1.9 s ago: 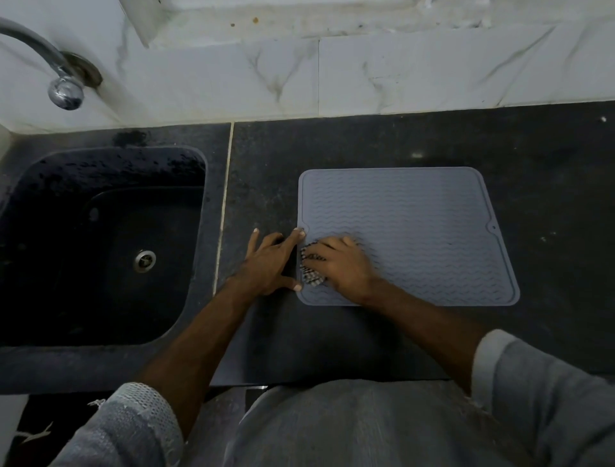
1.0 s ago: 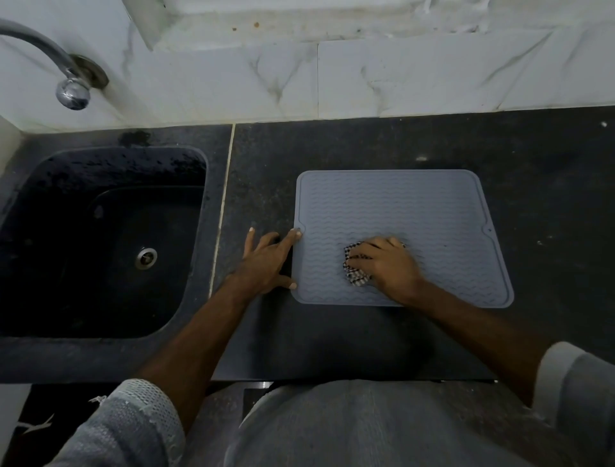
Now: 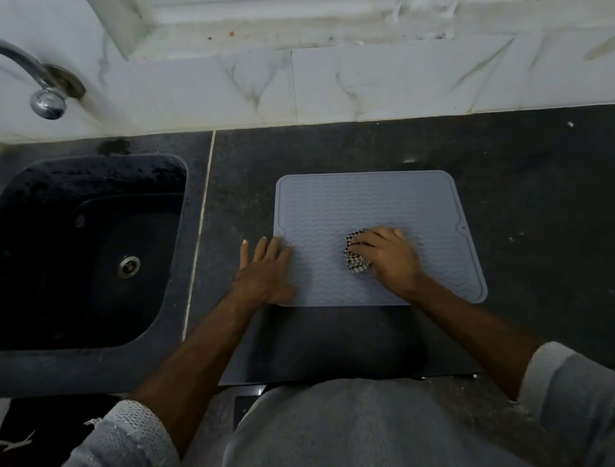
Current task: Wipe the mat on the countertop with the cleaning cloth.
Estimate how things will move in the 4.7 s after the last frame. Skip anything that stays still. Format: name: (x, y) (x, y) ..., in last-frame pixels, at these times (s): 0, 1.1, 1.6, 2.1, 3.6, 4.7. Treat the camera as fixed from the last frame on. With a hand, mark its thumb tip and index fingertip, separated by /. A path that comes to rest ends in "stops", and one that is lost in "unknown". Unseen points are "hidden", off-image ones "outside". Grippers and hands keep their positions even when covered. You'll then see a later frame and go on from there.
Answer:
black and white checkered cloth: (358, 252) (353, 273) (370, 263) (424, 265) (445, 266) (422, 286)
left hand: (293, 286)/(288, 241) (344, 301)/(346, 245) (344, 300)/(348, 245) (367, 288)/(358, 244) (392, 297)/(395, 244) (338, 306)/(334, 244)
right hand: (370, 265)/(354, 250) (359, 277)/(345, 267) (381, 275)/(366, 261) (431, 283)/(418, 264) (453, 276)/(439, 260) (443, 303)/(417, 286)

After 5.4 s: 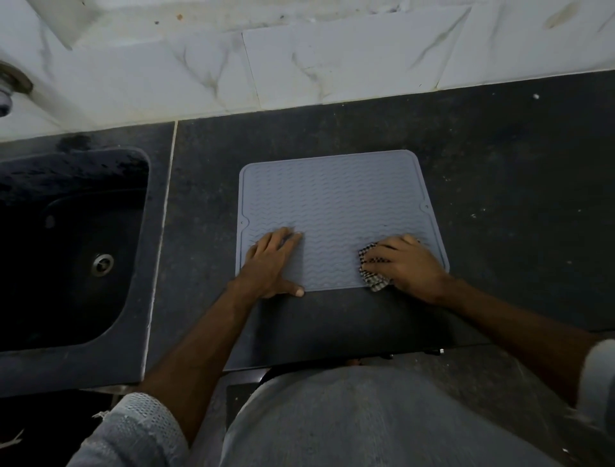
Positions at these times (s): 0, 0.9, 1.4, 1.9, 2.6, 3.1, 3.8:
black and white checkered cloth: (375, 268) (324, 262) (316, 271) (306, 272) (285, 275) (307, 276) (429, 185)
left hand: (302, 292)/(298, 230) (256, 290)/(257, 234) (248, 288)/(247, 232) (248, 288)/(245, 229) (248, 288)/(246, 226) (247, 288)/(245, 228) (374, 217)/(374, 165)
right hand: (394, 283)/(367, 268) (332, 267)/(318, 259) (327, 281)/(307, 272) (319, 285)/(297, 274) (296, 285)/(276, 276) (320, 283)/(298, 280) (441, 195)/(426, 175)

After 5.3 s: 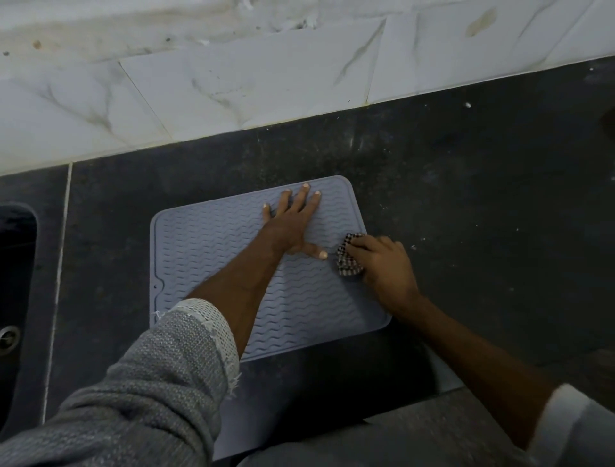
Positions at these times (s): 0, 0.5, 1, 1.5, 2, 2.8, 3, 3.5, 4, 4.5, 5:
black and white checkered cloth: (351, 255) (341, 252) (349, 262) (353, 278) (368, 313) (173, 243) (154, 232) (152, 236) (155, 260) (154, 294) (149, 313)
left hand: (326, 257)/(317, 191) (325, 258)/(316, 192) (339, 272)/(333, 230) (333, 302)/(330, 241) (334, 303)/(329, 244) (153, 307)/(132, 241) (156, 310)/(137, 234) (154, 306)/(131, 232) (158, 311)/(136, 235) (151, 314)/(154, 245) (150, 314)/(152, 245)
right hand: (361, 271)/(351, 252) (352, 264)/(343, 246) (353, 271)/(348, 254) (363, 295)/(353, 270) (386, 333)/(369, 305) (191, 245)/(175, 230) (164, 233)/(159, 223) (163, 238)/(149, 222) (164, 267)/(151, 247) (164, 301)/(151, 281) (153, 313)/(143, 296)

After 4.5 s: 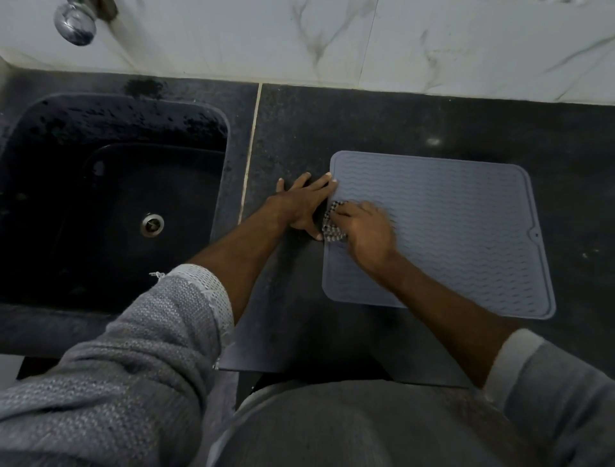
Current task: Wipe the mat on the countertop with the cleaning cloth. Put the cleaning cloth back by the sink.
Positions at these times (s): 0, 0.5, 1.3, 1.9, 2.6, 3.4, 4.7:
black and white checkered cloth: (333, 222) (331, 237) (337, 292) (306, 209) (119, 136) (29, 99) (40, 78)
left hand: (320, 240)/(334, 179) (320, 239)/(333, 179) (322, 237)/(328, 179) (252, 232)/(214, 180) (47, 193)/outside outside (37, 149)/outside
right hand: (343, 231)/(333, 210) (338, 239)/(327, 221) (358, 303)/(333, 283) (334, 213)/(301, 197) (122, 141)/(106, 129) (7, 85)/(23, 77) (20, 108)/(11, 78)

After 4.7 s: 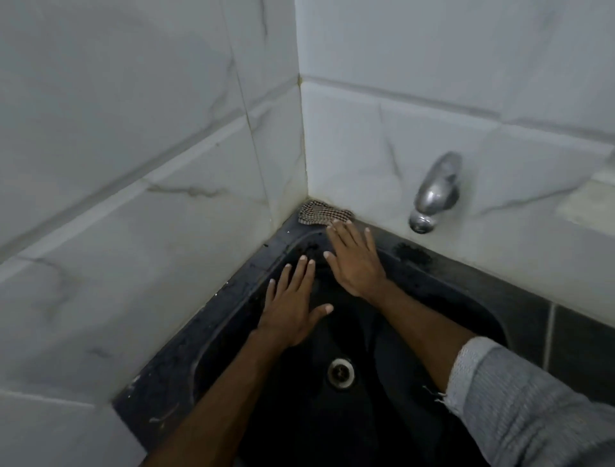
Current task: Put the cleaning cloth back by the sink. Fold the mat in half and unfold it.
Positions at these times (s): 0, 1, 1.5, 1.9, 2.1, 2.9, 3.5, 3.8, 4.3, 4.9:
left hand: (332, 300)/(310, 257) outside outside outside outside outside outside outside outside outside
right hand: (328, 252)/(332, 226) outside outside outside outside outside outside unknown

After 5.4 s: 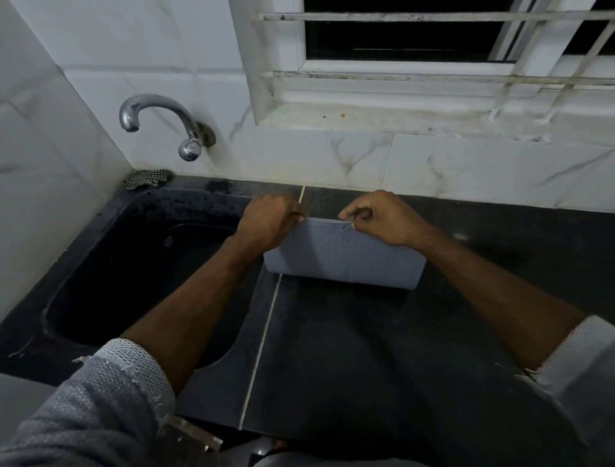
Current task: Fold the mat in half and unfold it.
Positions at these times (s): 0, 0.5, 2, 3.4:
gray silicone drying mat: (344, 254) (338, 269) (339, 287) (339, 287)
left hand: (301, 213)/(304, 214) (301, 236)/(305, 232) (336, 370)/(328, 312) (340, 374)/(329, 316)
right hand: (357, 225)/(342, 218) (351, 242)/(342, 245) (372, 348)/(370, 312) (374, 352)/(370, 316)

